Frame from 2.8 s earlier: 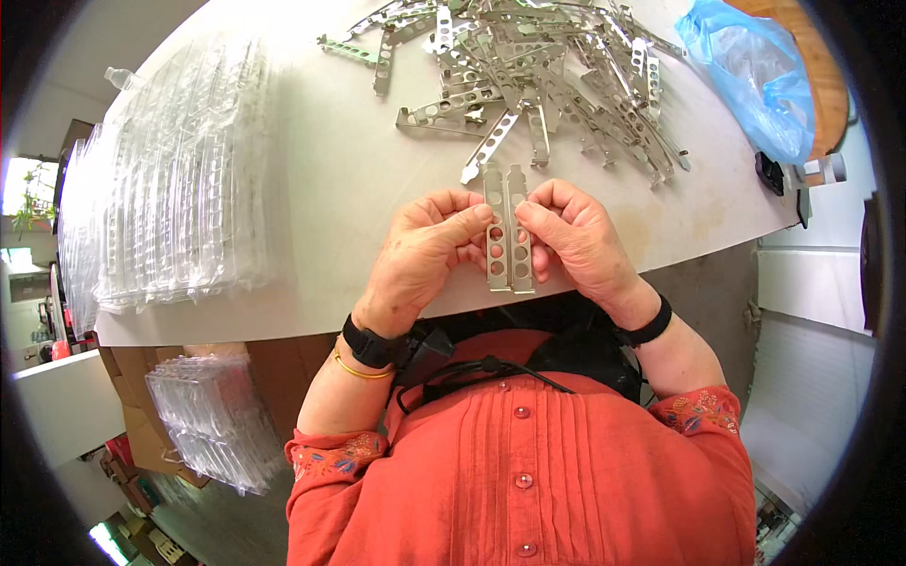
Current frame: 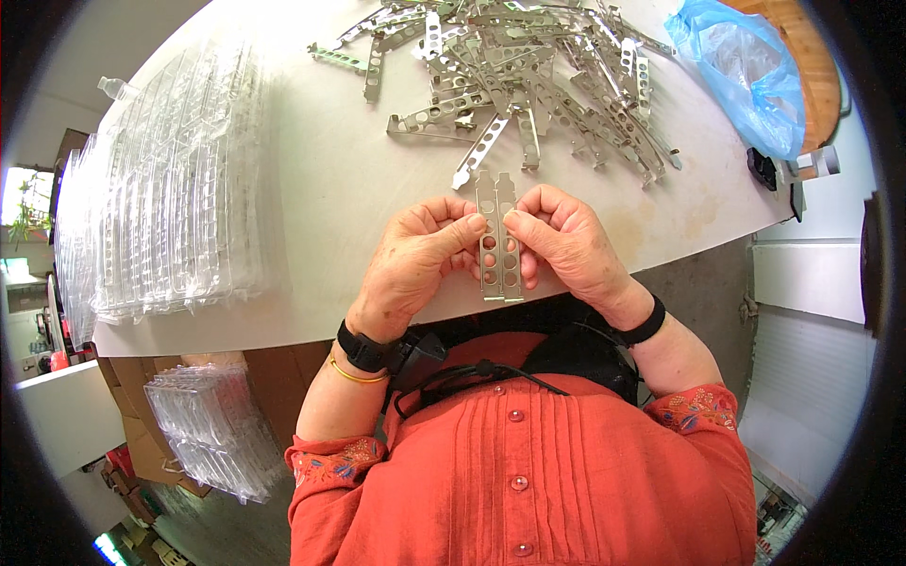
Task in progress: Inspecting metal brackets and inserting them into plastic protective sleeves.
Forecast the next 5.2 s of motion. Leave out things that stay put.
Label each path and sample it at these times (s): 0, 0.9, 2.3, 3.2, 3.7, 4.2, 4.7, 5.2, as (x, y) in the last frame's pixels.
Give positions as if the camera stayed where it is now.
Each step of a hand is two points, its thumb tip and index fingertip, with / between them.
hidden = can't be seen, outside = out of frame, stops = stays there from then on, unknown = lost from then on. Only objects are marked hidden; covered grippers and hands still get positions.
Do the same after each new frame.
perforated metal bracket: (488, 238) (488, 239) (478, 231) (481, 245) (487, 239) (486, 241) (489, 252) (493, 258)
perforated metal bracket: hidden (509, 239) (502, 233) (526, 227) (517, 230) (503, 236) (495, 248) (495, 255)
left hand: (478, 215)/(481, 218) (477, 217)/(483, 220) (461, 208)/(469, 214) (479, 220)/(479, 222) (489, 229)/(472, 218) (492, 231)/(478, 216) (494, 235)/(482, 216) (497, 251)/(482, 227)

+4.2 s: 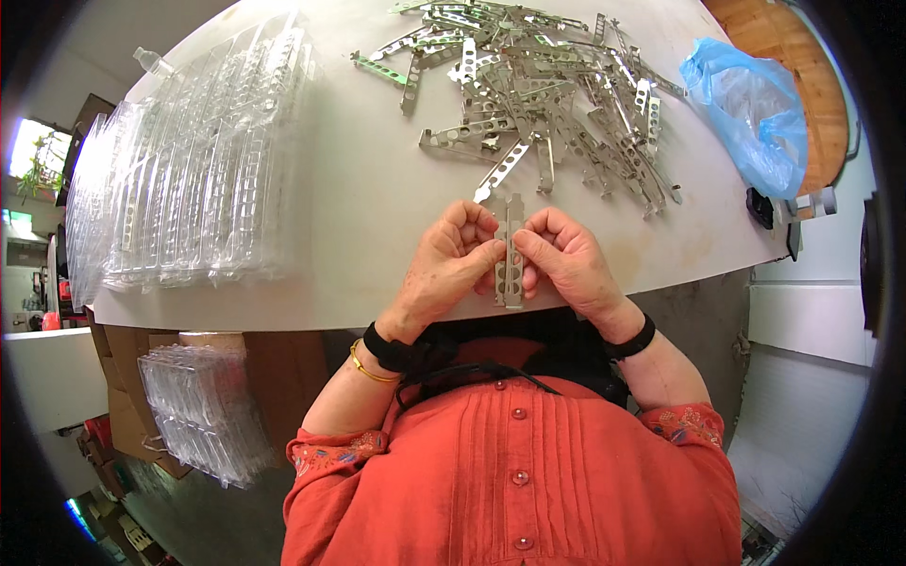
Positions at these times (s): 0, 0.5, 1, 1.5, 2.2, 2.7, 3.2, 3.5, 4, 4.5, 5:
perforated metal bracket: (500, 255) (501, 265) (504, 271) (520, 243) (514, 232) (511, 236) (511, 229) (514, 230) (516, 231) (518, 230) (518, 238)
perforated metal bracket: (515, 252) (507, 262) (507, 268) (521, 240) (514, 228) (511, 232) (512, 225) (514, 226) (517, 227) (518, 226) (518, 234)
left hand: (506, 246)/(494, 232) (508, 249)/(498, 232) (509, 264)/(498, 242) (510, 258)/(501, 236) (492, 242)/(494, 237) (487, 239)/(492, 232) (489, 244)/(488, 232) stops
right hand: (524, 236)/(522, 242) (515, 241)/(514, 247) (518, 238)/(514, 237) (548, 220)/(542, 220) (553, 220)/(545, 206) (551, 226)/(540, 215) (562, 218)/(548, 207) (565, 217)/(551, 211) (560, 223)/(551, 216) (566, 221)/(556, 213) (546, 234)/(543, 224)

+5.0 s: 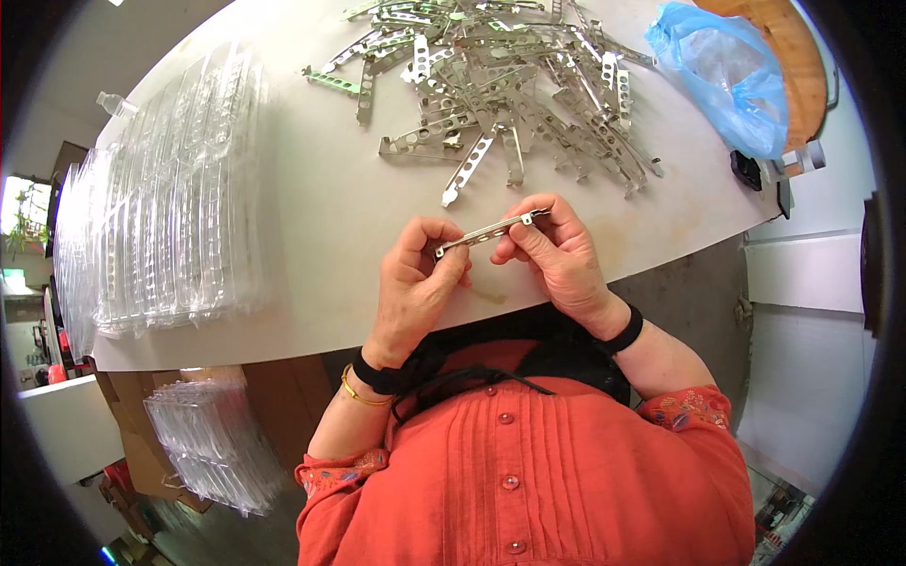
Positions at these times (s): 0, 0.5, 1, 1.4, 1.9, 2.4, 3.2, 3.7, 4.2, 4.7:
perforated metal bracket: (491, 233) (485, 238) (480, 239) (482, 233) (488, 238) (496, 248) (493, 253) (468, 226) (476, 228) (503, 260)
perforated metal bracket: (491, 229) (484, 235) (479, 235) (481, 230) (486, 236) (496, 246) (493, 248) (467, 223) (475, 225) (503, 255)
clear plastic sleeve: hidden hidden hidden hidden (716, 88) (655, 83) (493, 219) (505, 215) (517, 214) (511, 231)
left hand: (465, 247)/(461, 238) (466, 259)/(461, 249) (461, 257)/(460, 252) (462, 254)/(461, 247) (469, 258)/(470, 248) (469, 263)/(474, 253) (472, 262)/(478, 253) (446, 243)/(453, 229) (447, 245)/(457, 230) (472, 263)/(478, 252)
right hand: (520, 226)/(516, 216) (511, 229)/(508, 219) (561, 204)/(556, 191) (699, 69)/(699, 65) (713, 98)/(710, 100) (683, 102)/(686, 81) (572, 240)/(556, 218) (592, 213)/(589, 220) (606, 222)/(606, 228) (586, 243)/(585, 245)

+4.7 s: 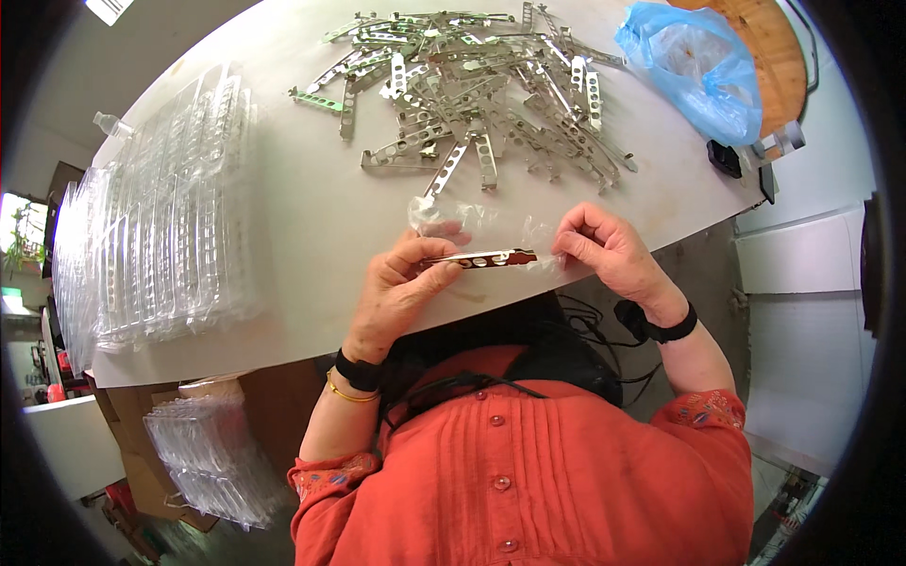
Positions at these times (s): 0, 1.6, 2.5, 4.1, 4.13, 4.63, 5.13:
perforated metal bracket: (481, 260) (484, 289) (500, 299) (454, 226) (455, 227) (482, 244) (480, 240)
perforated metal bracket: (481, 256) (484, 284) (500, 294) (452, 223) (454, 224) (480, 238) (478, 234)
clear plastic sleeve: (488, 233) (477, 278) (491, 276) (583, 165) (589, 164) (545, 184) (546, 191)
left hand: (452, 265)/(457, 255) (466, 291)/(467, 285) (477, 297)/(480, 294) (422, 242)/(434, 233) (425, 243)/(436, 233) (446, 254)/(459, 245) (449, 252)/(461, 238)
right hand: (562, 240)/(562, 243) (531, 219)/(526, 222) (535, 207)/(533, 211) (641, 162)/(631, 162) (644, 161)/(634, 162) (597, 181)/(584, 180) (581, 201)/(573, 200)

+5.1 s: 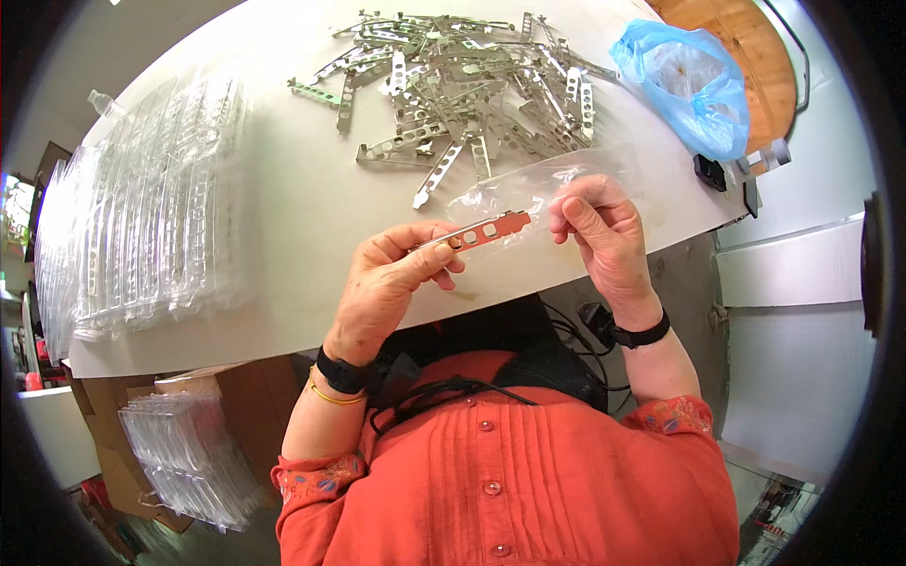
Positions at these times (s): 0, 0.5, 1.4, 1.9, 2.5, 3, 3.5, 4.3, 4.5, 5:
perforated metal bracket: (474, 236) (475, 234) (475, 231) (488, 245) (491, 251) (455, 228) (467, 234) (486, 244) stops
perforated metal bracket: (473, 231) (473, 229) (474, 226) (487, 239) (490, 246) (453, 223) (465, 230) (485, 241) stops
clear plastic sleeve: (542, 191) (548, 195) (531, 191) (540, 196) (547, 191) (594, 192) (593, 193) (548, 239) stops
left hand: (443, 247)/(454, 235) (442, 243)/(453, 234) (444, 245)/(455, 237) (455, 253)/(462, 241) (457, 264)/(468, 252) (423, 241)/(438, 230) unknown
right hand: (576, 202)/(568, 201) (579, 208)/(571, 205) (572, 206)/(561, 207) (534, 228)/(519, 227) (547, 208)/(533, 214) (581, 198)/(566, 204) (572, 199)/(558, 204) (493, 254)/(489, 242) (476, 257)/(469, 258) (482, 254)/(478, 254)

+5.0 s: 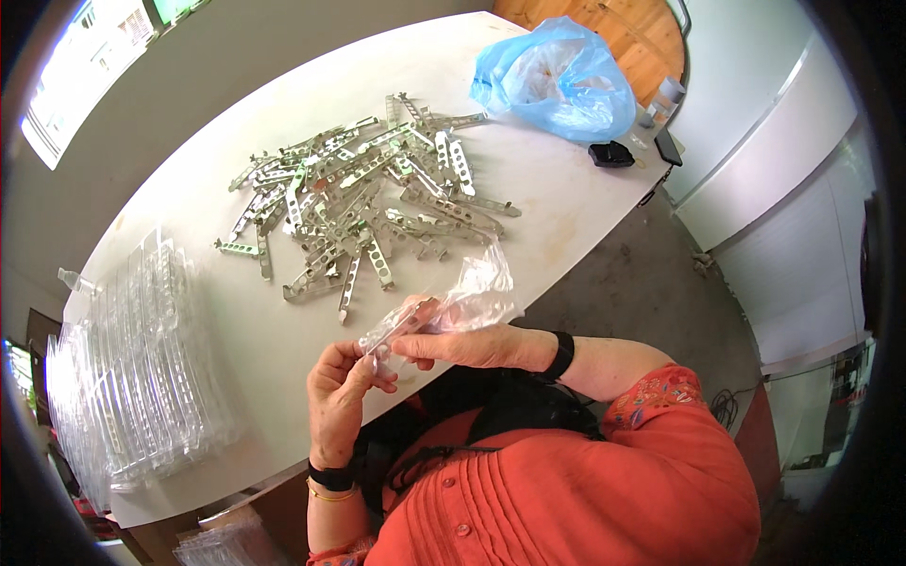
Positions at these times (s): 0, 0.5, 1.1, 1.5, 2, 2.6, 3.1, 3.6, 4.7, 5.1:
perforated metal bracket: (396, 333) (422, 343) (413, 336) (409, 344) (418, 349) (410, 335) (413, 333) (421, 339) (430, 318) (426, 338)
perforated metal bracket: (395, 330) (420, 340) (412, 334) (407, 340) (416, 345) (408, 332) (411, 330) (418, 336) (428, 314) (424, 335)
clear plastic sleeve: (450, 307) (449, 338) (447, 326) (434, 340) (429, 341) (423, 326) (418, 330) (421, 339) (409, 326) (416, 349)
left hand: (368, 357)/(372, 350) (387, 359)/(391, 355) (374, 358)/(378, 351) (382, 358)/(381, 352) (389, 360)/(390, 356) (378, 356)/(380, 349) (373, 352)/(379, 341) (373, 355)/(383, 338) (341, 347)/(345, 341) (386, 355)/(382, 335)
right hand: (396, 347)/(398, 346) (396, 379)/(386, 357) (467, 270)/(459, 268) (430, 324)/(431, 321) (390, 324)/(392, 327) (436, 313)/(437, 313) (428, 322)/(433, 323) (440, 322)/(442, 322) (449, 307)/(452, 308) (443, 325)/(447, 326)

